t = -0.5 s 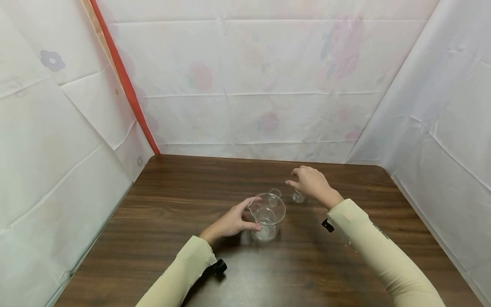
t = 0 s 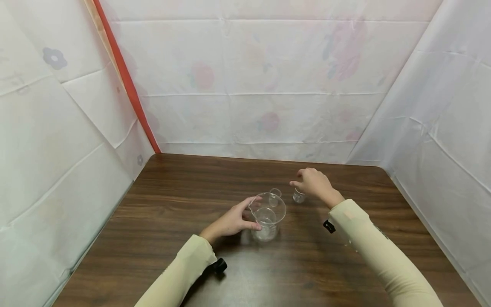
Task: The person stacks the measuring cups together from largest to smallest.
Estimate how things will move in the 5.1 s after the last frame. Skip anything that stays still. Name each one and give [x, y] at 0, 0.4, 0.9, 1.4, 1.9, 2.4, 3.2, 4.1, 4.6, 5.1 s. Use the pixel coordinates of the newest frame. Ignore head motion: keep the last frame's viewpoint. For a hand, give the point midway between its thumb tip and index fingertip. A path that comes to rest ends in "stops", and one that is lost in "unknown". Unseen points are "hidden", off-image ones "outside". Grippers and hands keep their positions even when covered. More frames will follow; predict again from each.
right hand: [288, 180] [289, 181] [291, 182] [293, 187] [292, 192] [293, 193] [293, 191] [293, 187] stops

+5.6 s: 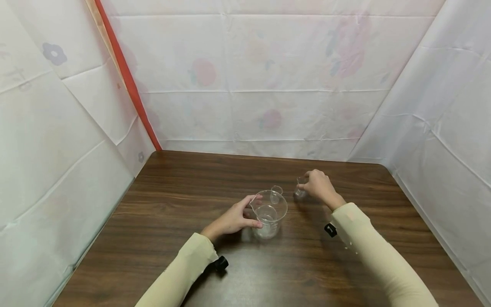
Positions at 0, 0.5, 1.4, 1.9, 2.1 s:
right hand: [296, 181] [295, 180] [292, 177] [289, 176] [288, 175]

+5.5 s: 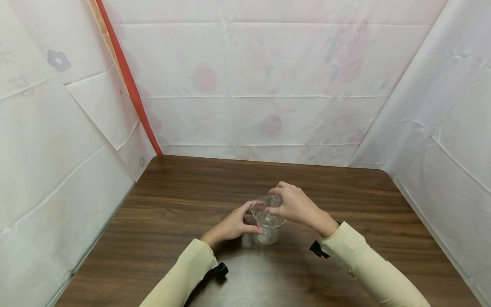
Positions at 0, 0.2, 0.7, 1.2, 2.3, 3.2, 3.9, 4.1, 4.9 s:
medium clear glass beaker: [272, 206] [271, 208] [270, 211] [269, 213] [267, 219] [267, 224] [267, 228] stops
right hand: [261, 205] [261, 206] [260, 209] [259, 210] [258, 216] [256, 219] stops

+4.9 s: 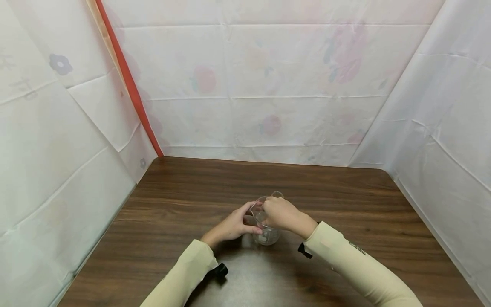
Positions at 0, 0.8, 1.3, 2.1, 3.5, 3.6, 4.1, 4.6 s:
right hand: [256, 221] [257, 202] [264, 192] [270, 189] [270, 192] stops

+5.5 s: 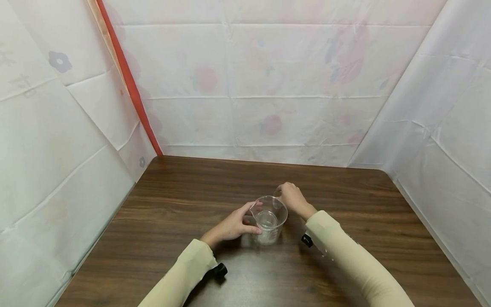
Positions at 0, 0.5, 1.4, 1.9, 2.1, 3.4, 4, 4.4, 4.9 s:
small clear glass beaker: [278, 198] [279, 196] [283, 192] [283, 189] [283, 189] [283, 184] [279, 185] [277, 188] [274, 191]
right hand: [269, 195] [270, 196] [274, 190] [273, 186] [273, 185] [273, 181] [270, 183] [266, 186] [263, 190]

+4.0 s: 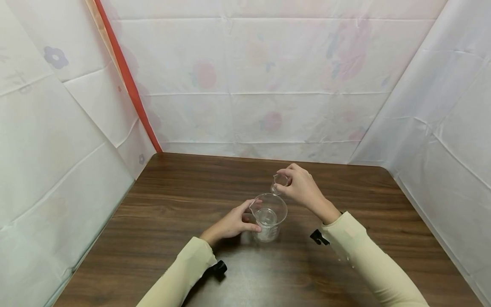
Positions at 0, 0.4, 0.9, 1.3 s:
small clear glass beaker: [279, 183] [277, 186] [274, 189] [272, 193]
right hand: [270, 181] [266, 184] [263, 188] [261, 191]

